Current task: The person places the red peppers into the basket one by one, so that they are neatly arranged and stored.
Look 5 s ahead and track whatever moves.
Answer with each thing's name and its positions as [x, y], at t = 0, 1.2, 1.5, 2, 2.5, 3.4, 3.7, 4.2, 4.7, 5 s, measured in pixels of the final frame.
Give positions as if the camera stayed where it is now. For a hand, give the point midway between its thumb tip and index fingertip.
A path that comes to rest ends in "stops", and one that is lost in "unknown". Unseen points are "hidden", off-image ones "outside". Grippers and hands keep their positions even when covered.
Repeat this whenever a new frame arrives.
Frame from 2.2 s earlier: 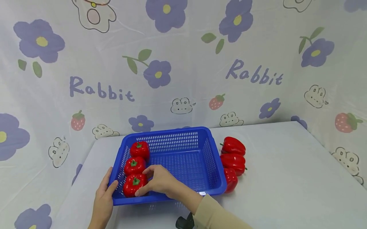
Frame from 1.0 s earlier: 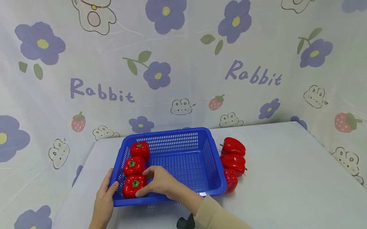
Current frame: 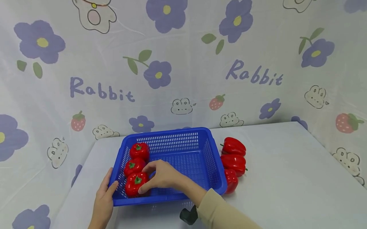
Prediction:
right hand: [148, 175] [147, 177] [147, 176] [142, 177] [143, 177] [143, 177] [143, 177] [148, 174] [164, 164] [184, 154]

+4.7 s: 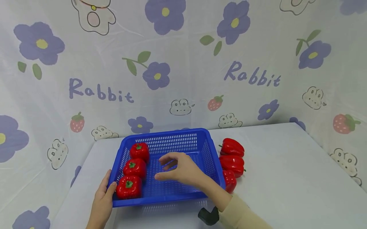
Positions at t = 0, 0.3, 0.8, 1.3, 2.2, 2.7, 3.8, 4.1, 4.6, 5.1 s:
red bell pepper: [229, 181] [229, 181] [229, 181] [229, 181] [231, 182] [246, 194] [257, 203] stops
right hand: [163, 164] [183, 155] [228, 148] [239, 151] [231, 169] [233, 171] [245, 163] [249, 174] [247, 187] [249, 189]

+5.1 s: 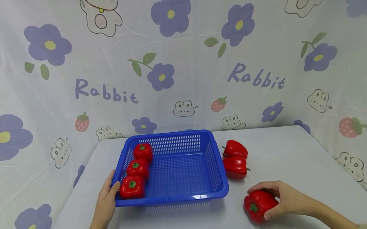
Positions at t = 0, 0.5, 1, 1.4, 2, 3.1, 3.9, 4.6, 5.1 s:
red bell pepper: [261, 206] [262, 206] [260, 189] [249, 172] [205, 145] [162, 148] [163, 151] stops
right hand: [253, 192] [254, 193] [256, 175] [246, 160] [209, 134] [168, 140] [170, 143] [172, 142] [177, 139]

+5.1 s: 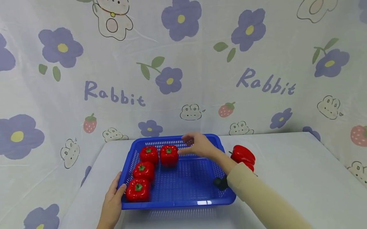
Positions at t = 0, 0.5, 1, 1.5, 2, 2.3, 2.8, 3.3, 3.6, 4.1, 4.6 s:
red bell pepper: [248, 168] [248, 168] [248, 168] [248, 168] [248, 168] [248, 168] [244, 177] [244, 178] [244, 179] [248, 177] [250, 173]
right hand: [183, 143] [228, 136] [248, 158] [247, 165] [247, 164] [246, 166] [243, 167] [243, 169] [244, 168] [246, 163] [249, 159]

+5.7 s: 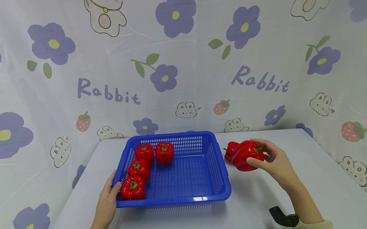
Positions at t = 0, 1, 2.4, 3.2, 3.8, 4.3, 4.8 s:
red bell pepper: [248, 156] [220, 151] [166, 171] [164, 168] stops
right hand: [246, 146] [221, 142] [169, 164] [170, 162] [170, 162] [170, 161] [177, 154]

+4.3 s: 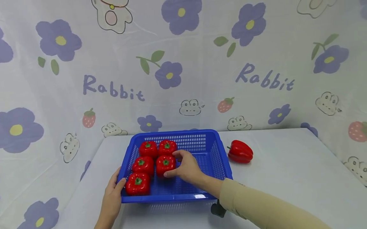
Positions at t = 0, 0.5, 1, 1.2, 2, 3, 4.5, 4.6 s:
red bell pepper: [240, 151] [240, 151] [240, 151] [240, 151] [240, 151] [240, 150] [243, 137] [241, 135]
right hand: [174, 159] [181, 151] [204, 141] [225, 134] [236, 140] [236, 144] [240, 131] [239, 130]

